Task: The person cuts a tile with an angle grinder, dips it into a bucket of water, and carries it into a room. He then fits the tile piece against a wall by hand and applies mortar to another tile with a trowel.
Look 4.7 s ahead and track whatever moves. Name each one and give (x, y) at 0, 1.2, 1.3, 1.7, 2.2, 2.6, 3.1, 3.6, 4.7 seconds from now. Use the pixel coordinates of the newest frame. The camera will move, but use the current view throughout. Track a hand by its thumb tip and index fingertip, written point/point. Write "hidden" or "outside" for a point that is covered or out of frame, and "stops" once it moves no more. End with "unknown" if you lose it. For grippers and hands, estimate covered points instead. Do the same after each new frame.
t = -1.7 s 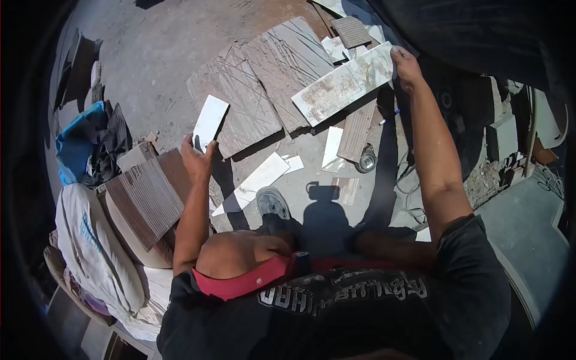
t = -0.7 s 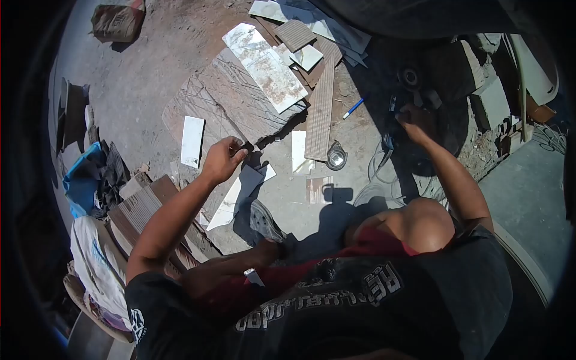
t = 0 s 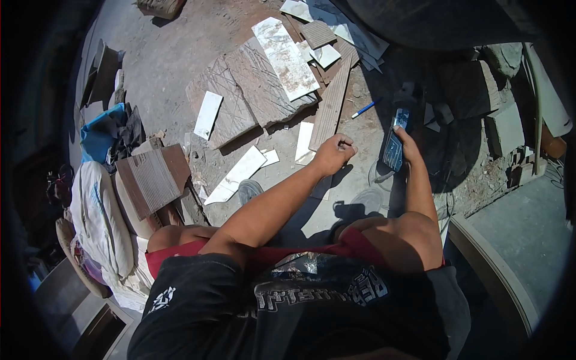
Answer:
angle grinder: (399, 124) (392, 91) (392, 88) (383, 83) (371, 81) (355, 85) (343, 72) (334, 72) (285, 64)
left hand: (356, 152)/(349, 146) (383, 147)/(373, 127) (382, 146)/(372, 128) (379, 131)/(368, 121) (379, 133)/(364, 124) (375, 134)/(371, 111) (282, 92)/(279, 87) (288, 92)/(276, 71) (283, 98)/(276, 75)
right hand: (393, 132)/(390, 132) (380, 96)/(402, 87) (381, 87)/(409, 85) (372, 69)/(409, 76) (366, 67)/(394, 76) (344, 100)/(348, 97) (330, 91)/(347, 79) (326, 95)/(350, 77) (286, 84)/(300, 71)

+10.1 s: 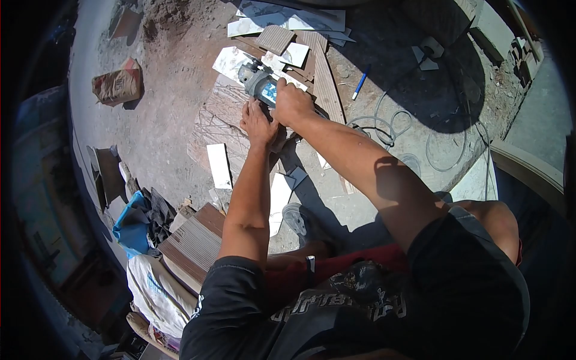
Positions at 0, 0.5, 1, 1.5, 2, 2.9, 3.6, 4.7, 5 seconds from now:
angle grinder: (267, 88) (270, 91) (272, 92) (276, 94) (280, 97) (287, 102) (293, 104) (301, 110) (303, 111)
right hand: (280, 111)/(286, 87) (278, 113)/(289, 90) (280, 116)/(292, 91) (282, 116)/(296, 93) (291, 118)/(300, 96) (300, 123)/(306, 102) (305, 128)/(313, 105) (313, 133)/(320, 110) (315, 134)/(322, 112)

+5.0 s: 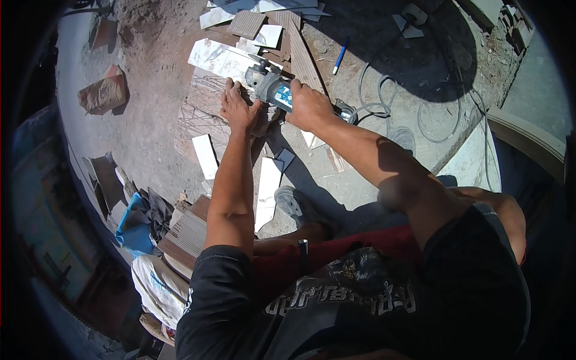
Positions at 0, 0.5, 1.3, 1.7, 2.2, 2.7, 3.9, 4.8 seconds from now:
angle grinder: (279, 92) (283, 92) (295, 98) (280, 83) (236, 75) (233, 69) (236, 72) (239, 73)
right hand: (294, 113)/(299, 90) (297, 116)/(303, 91) (310, 121)/(316, 97) (295, 109)/(303, 84) (254, 88)/(257, 70) (249, 87)/(253, 66) (251, 90)/(257, 68) (256, 90)/(260, 68)

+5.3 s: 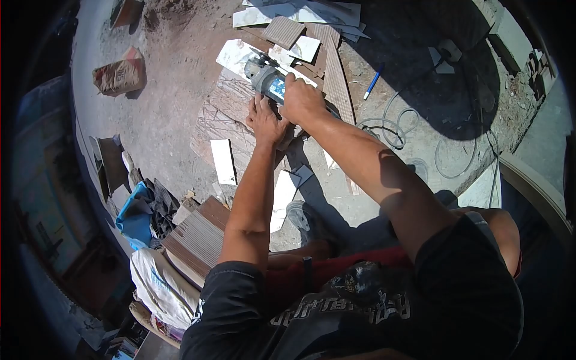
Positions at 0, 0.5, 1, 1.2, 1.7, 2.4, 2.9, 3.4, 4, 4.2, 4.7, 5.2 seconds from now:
angle grinder: (274, 85) (275, 86) (278, 88) (279, 88) (284, 92) (287, 93) (290, 97) (292, 99) (297, 102) (298, 102) (302, 105) (306, 107)
right hand: (288, 106)/(295, 83) (289, 109)/(297, 85) (289, 115)/(300, 87) (288, 117)/(300, 87) (292, 116)/(305, 90) (299, 114)/(308, 93) (302, 120)/(310, 95) (307, 121)/(313, 98) (308, 126)/(318, 100) (308, 126)/(319, 101) (313, 129)/(322, 104) (320, 131)/(326, 108)

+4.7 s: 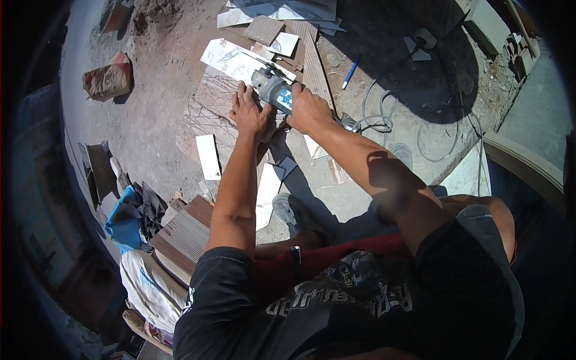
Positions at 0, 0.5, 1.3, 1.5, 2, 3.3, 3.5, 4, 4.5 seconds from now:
long white marbled tile: (242, 67) (242, 67) (243, 67) (243, 67) (243, 67) (273, 66) (275, 66) (279, 60) (277, 58)
angle grinder: (282, 94) (286, 96) (291, 100) (292, 101) (296, 104) (310, 69) (296, 74) (263, 81) (261, 78)
left hand: (270, 107)/(250, 87) (268, 107)/(250, 87) (269, 108)/(250, 87) (268, 108)/(250, 87) (269, 104)/(250, 87) (262, 108)/(250, 75) (257, 107)/(241, 78) (260, 108)/(242, 87) (260, 107)/(241, 86)
right hand: (293, 117)/(301, 93) (300, 118)/(305, 96) (306, 122)/(310, 99) (307, 122)/(311, 99) (307, 126)/(315, 102) (312, 96)/(329, 71) (304, 102)/(317, 76) (275, 103)/(283, 79) (268, 102)/(280, 77)

